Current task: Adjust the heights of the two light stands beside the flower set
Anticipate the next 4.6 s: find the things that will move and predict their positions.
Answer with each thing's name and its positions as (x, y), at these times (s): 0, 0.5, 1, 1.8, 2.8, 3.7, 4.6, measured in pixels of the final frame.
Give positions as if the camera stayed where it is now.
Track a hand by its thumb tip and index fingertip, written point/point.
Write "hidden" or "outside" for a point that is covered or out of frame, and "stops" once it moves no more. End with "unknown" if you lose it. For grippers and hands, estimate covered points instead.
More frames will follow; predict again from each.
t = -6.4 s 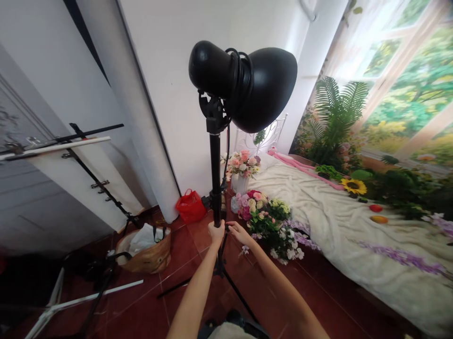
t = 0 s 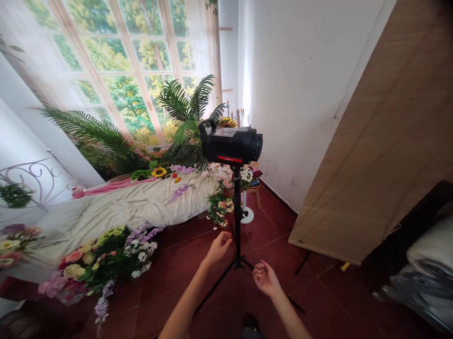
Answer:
black light stand with ZHEYU studio light: (237, 188) (234, 187) (233, 188) (233, 188) (235, 176) (234, 161) (232, 163)
left hand: (232, 240)/(232, 236) (244, 200)/(243, 199) (245, 201)/(243, 199) (244, 201)/(242, 200) (242, 203)/(239, 198) (243, 199)/(242, 205) (242, 200)/(242, 204)
right hand: (261, 260)/(265, 269) (249, 209)/(253, 215) (249, 213)/(250, 216) (252, 216)/(247, 213) (230, 191)/(234, 189) (228, 174)/(232, 173) (247, 208)/(247, 207)

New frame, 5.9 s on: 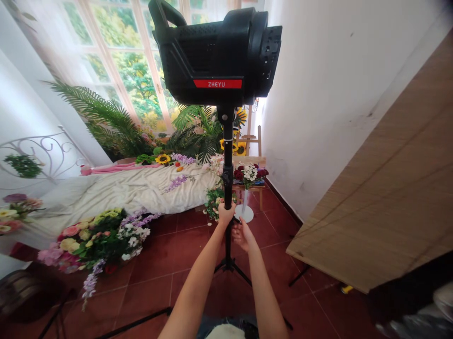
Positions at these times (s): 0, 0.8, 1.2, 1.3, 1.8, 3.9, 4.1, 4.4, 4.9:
left hand: (235, 205)/(234, 208) (235, 205)/(234, 207) (235, 205)/(233, 210) (235, 205)/(233, 210) (235, 205)/(234, 210) outside outside outside outside
right hand: (239, 218)/(238, 227) (239, 216)/(236, 225) (237, 221)/(244, 224) (236, 220)/(242, 224) (236, 219)/(237, 225) outside unknown

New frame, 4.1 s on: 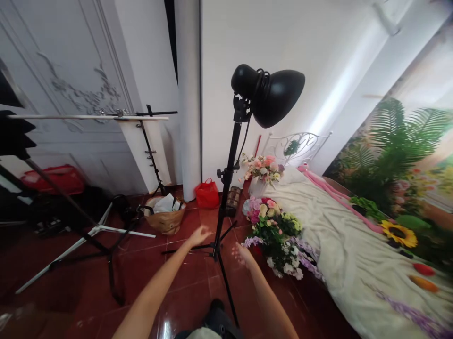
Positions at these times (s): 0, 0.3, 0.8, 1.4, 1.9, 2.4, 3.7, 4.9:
black light stand with dome reflector lamp: (232, 153) (232, 153) (232, 149) (233, 148) (234, 148) (235, 149) (233, 154) (228, 180)
left hand: (214, 231)/(210, 227) (235, 185)/(231, 183) (233, 182)/(230, 181) (232, 182)/(229, 182) (232, 181)/(229, 182) (232, 181)/(229, 182) (231, 184)/(230, 185) (229, 199)/(228, 204)

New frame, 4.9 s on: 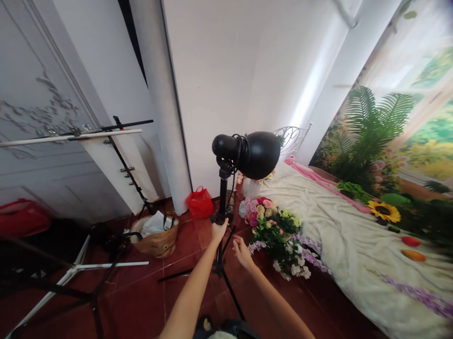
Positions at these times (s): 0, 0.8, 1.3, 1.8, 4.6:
black light stand with dome reflector lamp: (223, 196) (223, 194) (223, 195) (223, 195) (228, 209)
left hand: (228, 219)/(227, 224) (226, 220)/(223, 221) (226, 221)/(224, 221) (226, 220)/(224, 221) outside
right hand: (235, 238)/(234, 233) (230, 221)/(228, 224) (232, 225)/(231, 236) (231, 221)/(234, 232) unknown

